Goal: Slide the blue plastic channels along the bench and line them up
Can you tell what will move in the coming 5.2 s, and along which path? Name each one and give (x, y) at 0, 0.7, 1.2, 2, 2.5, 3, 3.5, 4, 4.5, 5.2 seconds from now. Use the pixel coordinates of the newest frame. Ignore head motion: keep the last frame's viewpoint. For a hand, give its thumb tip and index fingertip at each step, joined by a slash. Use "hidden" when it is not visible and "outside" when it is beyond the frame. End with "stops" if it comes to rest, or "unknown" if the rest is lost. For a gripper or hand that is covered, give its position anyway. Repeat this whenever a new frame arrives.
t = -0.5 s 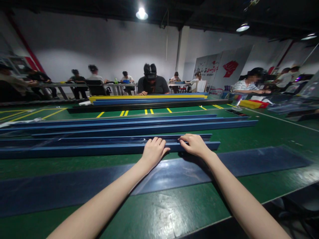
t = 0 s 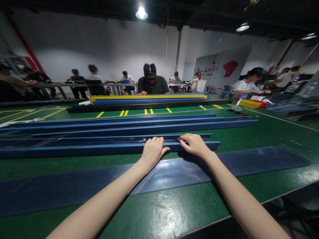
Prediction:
long blue plastic channel: (111, 146) (110, 146) (110, 147) (110, 146) (110, 147) (110, 146) (114, 146) (117, 145) (117, 146) (121, 146)
right hand: (181, 141)/(179, 142) (181, 141)/(179, 142) (180, 141)/(178, 142) (180, 142)/(179, 143) (176, 146)/(179, 146) (178, 145)/(180, 146) (186, 145)/(189, 145) (187, 144)/(192, 145) (175, 146)/(179, 146) (182, 146)/(187, 147)

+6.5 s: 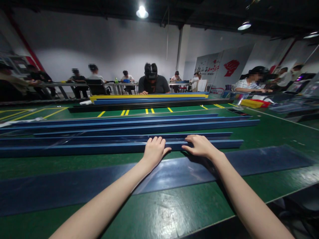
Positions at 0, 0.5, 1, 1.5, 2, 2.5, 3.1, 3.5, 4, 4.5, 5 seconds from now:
right hand: (183, 146)/(186, 146) (183, 147)/(182, 144) (183, 146)/(180, 143) (183, 146)/(180, 142) (182, 146)/(179, 141) (182, 146)/(180, 141) (182, 146)/(179, 141) (182, 146)/(179, 142) (181, 147)/(179, 142) (181, 145)/(180, 144) (179, 145)/(181, 147)

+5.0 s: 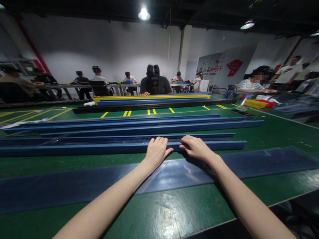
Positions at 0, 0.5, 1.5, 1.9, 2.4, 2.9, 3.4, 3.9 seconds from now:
long blue plastic channel: (128, 145) (128, 145) (134, 145) (134, 145) (134, 145) (134, 144) (134, 145) (138, 145)
right hand: (181, 146)/(183, 147) (183, 145)/(185, 148) (182, 147)/(188, 148) (183, 146)/(189, 149) (183, 146)/(189, 149) (183, 146)/(189, 149) (183, 146)/(189, 149) (189, 146)/(195, 149)

